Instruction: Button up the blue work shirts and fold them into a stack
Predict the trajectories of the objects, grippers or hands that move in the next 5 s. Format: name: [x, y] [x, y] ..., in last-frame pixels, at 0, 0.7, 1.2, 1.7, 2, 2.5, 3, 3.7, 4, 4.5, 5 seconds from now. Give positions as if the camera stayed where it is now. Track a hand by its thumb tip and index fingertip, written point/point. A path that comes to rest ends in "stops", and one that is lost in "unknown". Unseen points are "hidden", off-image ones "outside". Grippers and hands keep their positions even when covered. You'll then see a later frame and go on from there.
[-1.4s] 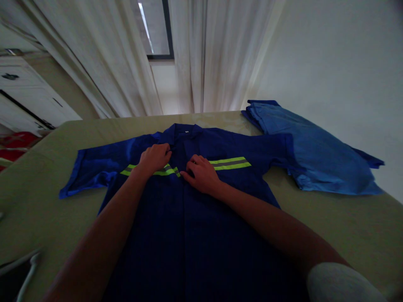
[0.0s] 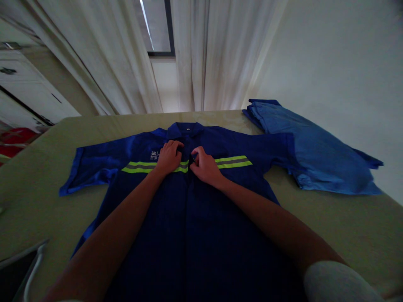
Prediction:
dark blue work shirt with reflective stripe: [186, 200] [189, 199] [190, 199] [191, 201] [192, 201] [190, 213] [194, 218] [192, 216] [191, 217] [192, 216] [185, 212]
left hand: [178, 152]/[183, 147] [188, 159]/[192, 149] [187, 160]/[187, 160] [194, 162]/[189, 165] [195, 179]/[190, 181] [185, 187]/[188, 186] [187, 197]/[193, 196] [189, 195]/[192, 193] [188, 194]/[191, 191] [194, 203]/[196, 193] [186, 184]/[189, 182]
right hand: [193, 164]/[192, 155] [199, 154]/[201, 144] [192, 156]/[195, 158] [202, 156]/[198, 154] [201, 154]/[198, 154] [187, 189]/[180, 188] [187, 212]/[189, 205] [192, 206]/[194, 202] [192, 205]/[192, 203] [204, 201]/[199, 196] [186, 238]/[185, 231]

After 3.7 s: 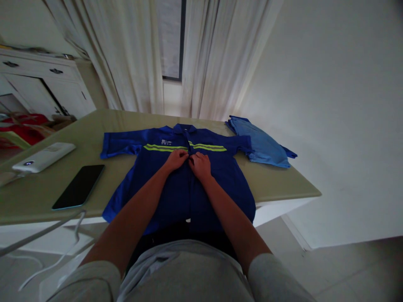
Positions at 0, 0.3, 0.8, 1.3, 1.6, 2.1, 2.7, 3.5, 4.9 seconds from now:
dark blue work shirt with reflective stripe: [188, 168] [187, 169] [188, 168] [185, 165] [185, 166] [185, 164] [185, 161] stops
left hand: [188, 155]/[189, 156] [187, 155]/[189, 155] [190, 160]/[192, 157] [186, 151]/[187, 153] [186, 151]/[185, 157] [190, 156]/[187, 160] [184, 157]/[187, 154] [189, 166]/[185, 167] [190, 171]/[185, 172]
right hand: [189, 160]/[190, 160] [189, 159]/[189, 161] [196, 159]/[193, 157] [185, 173]/[184, 169] [186, 172]/[188, 170] [187, 168]/[186, 169] [182, 181]/[180, 180] [183, 184]/[184, 178] [186, 179]/[185, 180]

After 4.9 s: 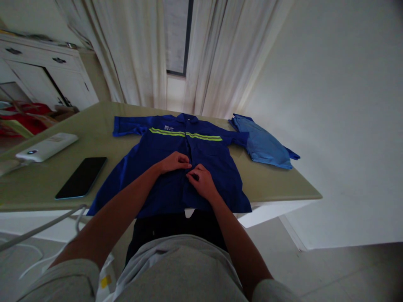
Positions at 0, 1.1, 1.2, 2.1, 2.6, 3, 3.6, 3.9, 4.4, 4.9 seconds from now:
left hand: [192, 167]/[187, 168] [220, 236]/[207, 229] [220, 239]/[208, 232] [218, 287]/[212, 272] [218, 297]/[212, 280] [217, 286]/[209, 277] [215, 278]/[205, 273] [206, 264]/[199, 259] [182, 166]/[181, 156] [188, 156]/[187, 152]
right hand: [188, 176]/[187, 177] [212, 186]/[204, 198] [210, 188]/[203, 199] [207, 218]/[203, 222] [212, 226]/[203, 227] [219, 223]/[204, 225] [219, 224]/[202, 222] [225, 226]/[194, 212] [197, 184]/[197, 174] [201, 167]/[197, 164]

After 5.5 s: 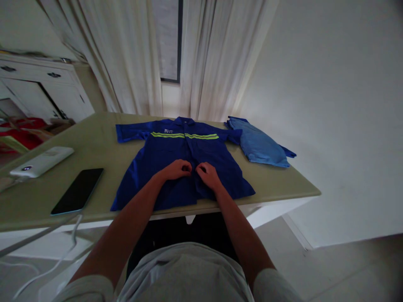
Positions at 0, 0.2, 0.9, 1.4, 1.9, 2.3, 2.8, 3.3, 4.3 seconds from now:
right hand: [197, 169]/[196, 172] [191, 177]/[194, 172] [194, 174]/[195, 172] [198, 166]/[197, 168] [199, 166]/[199, 169] [196, 170]/[199, 170] [197, 170]/[197, 172] [196, 169]/[197, 173] [195, 172]/[195, 172]

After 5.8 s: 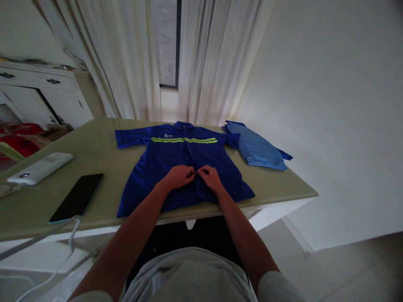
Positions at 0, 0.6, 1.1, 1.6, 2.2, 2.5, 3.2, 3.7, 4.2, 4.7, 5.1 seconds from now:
dark blue work shirt with reflective stripe: [188, 160] [189, 164] [188, 169] stops
left hand: [193, 177]/[192, 177] [198, 185]/[195, 184] [184, 174]/[183, 176] [192, 171]/[193, 169] [191, 170]/[190, 170] [191, 169]/[192, 169] [192, 169]/[194, 170] [192, 169]/[193, 170] stops

